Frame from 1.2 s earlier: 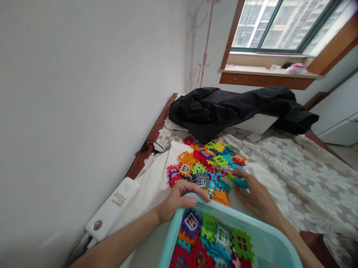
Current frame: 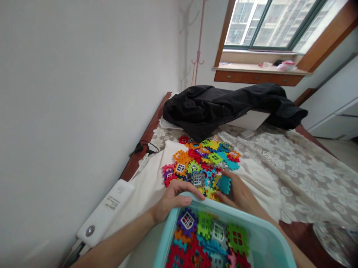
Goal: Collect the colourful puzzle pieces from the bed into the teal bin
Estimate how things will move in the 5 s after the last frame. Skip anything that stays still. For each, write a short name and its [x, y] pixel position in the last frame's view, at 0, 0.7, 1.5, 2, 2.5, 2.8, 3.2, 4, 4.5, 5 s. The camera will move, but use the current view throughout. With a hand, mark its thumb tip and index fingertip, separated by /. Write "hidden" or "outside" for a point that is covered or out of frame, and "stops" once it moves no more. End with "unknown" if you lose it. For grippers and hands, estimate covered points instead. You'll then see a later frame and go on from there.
handful of teal, green and orange puzzle pieces: [223, 185] [219, 191] [225, 194] [247, 190] [240, 226] [234, 257] [232, 246] [233, 248] hidden hidden
handful of green, yellow and teal puzzle pieces: hidden hidden hidden hidden [226, 157] [226, 157] [226, 156] [242, 157] [264, 235] [229, 243]
handful of orange, red and green puzzle pieces: hidden hidden hidden hidden hidden hidden hidden hidden [229, 160] [221, 162]
right hand: [220, 192]/[220, 172] [215, 199]/[211, 178] [221, 198]/[216, 187] [244, 180]/[238, 173] unknown

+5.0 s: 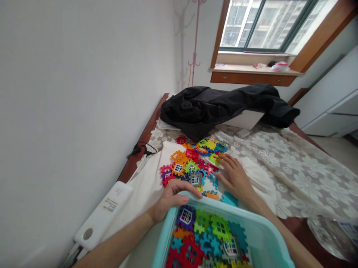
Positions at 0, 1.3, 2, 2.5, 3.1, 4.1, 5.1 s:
teal plastic bin: [219, 237] [219, 231] [219, 231] [219, 232] [220, 234] [212, 233] [218, 232]
handful of green, yellow and teal puzzle pieces: [225, 238] [224, 231] [225, 232] [225, 232] [225, 234] hidden hidden
handful of orange, red and green puzzle pieces: [218, 161] [212, 185] [217, 186] [219, 184] [229, 177] [256, 247] [218, 239]
right hand: [215, 174]/[215, 162] [211, 191]/[205, 172] [208, 193]/[207, 167] [210, 187]/[213, 180] [219, 175]/[225, 177] [279, 262]/[254, 240] [197, 186]/[197, 165]

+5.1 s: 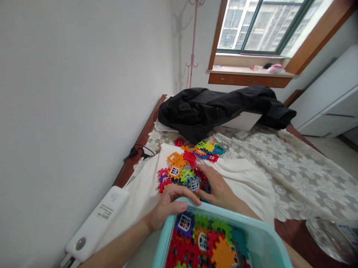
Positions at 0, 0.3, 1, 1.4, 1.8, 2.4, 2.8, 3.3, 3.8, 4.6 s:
teal plastic bin: [218, 240] [219, 241] [219, 246] [218, 247] [217, 247] [208, 257] [200, 266] [200, 265] [200, 264] outside
handful of grey, green and red puzzle pieces: [196, 183] [198, 187] [203, 190] [219, 176] [227, 266] hidden hidden hidden hidden hidden
handful of teal puzzle pieces: [215, 201] [215, 201] [215, 201] [215, 201] [215, 201] [212, 205] [210, 203] [204, 204] [207, 204] [212, 200]
left hand: [188, 208]/[198, 204] [189, 209]/[197, 205] [188, 206]/[197, 202] [188, 210]/[197, 207] [188, 213]/[196, 208] outside/[189, 246] outside/[175, 245] outside/[174, 239] outside/[174, 238] outside/[173, 236]
right hand: [196, 190]/[195, 168] [193, 196]/[192, 183] [197, 196]/[193, 189] [215, 168]/[214, 166] outside/[233, 249] [224, 214]/[210, 198] [218, 202]/[209, 187] [203, 215]/[194, 195] [204, 213]/[196, 192] [204, 208]/[203, 193]

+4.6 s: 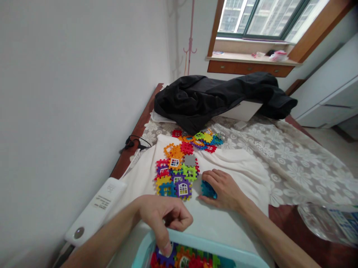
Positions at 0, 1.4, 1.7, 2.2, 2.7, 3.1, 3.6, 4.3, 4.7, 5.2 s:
teal plastic bin: [197, 255] [184, 257] [194, 259] [196, 257] [205, 244] [209, 241] [210, 242] stops
handful of purple, red, yellow and teal puzzle pieces: [175, 183] [175, 183] [167, 183] [195, 183] [206, 180] [205, 181] [206, 183] [231, 193] hidden hidden
left hand: outside/[170, 224] [165, 267]/[163, 233] outside/[161, 238] outside/[162, 231] [178, 226]/[170, 211] [181, 231]/[173, 215] [183, 229]/[174, 215] stops

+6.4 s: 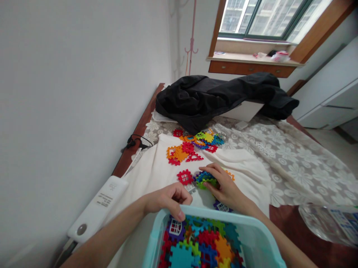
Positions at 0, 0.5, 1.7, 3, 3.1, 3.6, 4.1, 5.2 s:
handful of green, blue and red puzzle pieces: [204, 179] [196, 187] [199, 196] [207, 242] [211, 241] [211, 242] [212, 245] hidden
handful of orange, grey and green puzzle pieces: hidden [223, 174] [223, 174] [223, 174] [223, 174] [220, 174] [224, 170] [234, 241]
right hand: [205, 183]/[199, 169] [202, 191]/[190, 175] [197, 202]/[188, 188] [251, 221]/[222, 199] [235, 193]/[220, 183] [220, 183]/[217, 168] [218, 174]/[218, 166] [230, 207]/[221, 199]

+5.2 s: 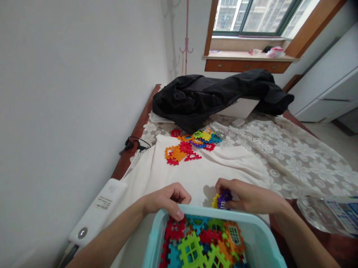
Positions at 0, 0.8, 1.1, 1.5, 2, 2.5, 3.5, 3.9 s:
teal plastic bin: [211, 241] [210, 242] [209, 233] [208, 226] [207, 224] [206, 221] [206, 223] [207, 225]
handful of orange, grey and green puzzle pieces: [230, 237] [227, 238] [225, 240] [225, 232] [228, 230] [229, 230] [231, 231] [231, 233]
handful of purple and yellow puzzle pieces: [222, 199] [188, 242] [190, 226] stops
handful of orange and red puzzle pieces: [177, 153] [177, 153] [172, 155] [178, 152] [186, 140] [199, 227] [207, 228] [208, 229]
handful of blue, yellow and orange puzzle pieces: [205, 138] [205, 138] [205, 138] [205, 138] [205, 138] [205, 138] [199, 134] [203, 132]
left hand: [181, 226]/[175, 212] [180, 218]/[174, 207] [180, 219]/[174, 208] [180, 218]/[173, 209] [180, 217]/[174, 208] [181, 209]/[175, 206] [179, 217]/[174, 207] [179, 216]/[173, 207]
right hand: [229, 204]/[220, 196] [220, 198]/[194, 187] [177, 170]/[168, 154] [182, 155]/[175, 150] [186, 143]/[186, 144] outside/[185, 226] [200, 138]/[199, 134] [207, 133]/[203, 128]

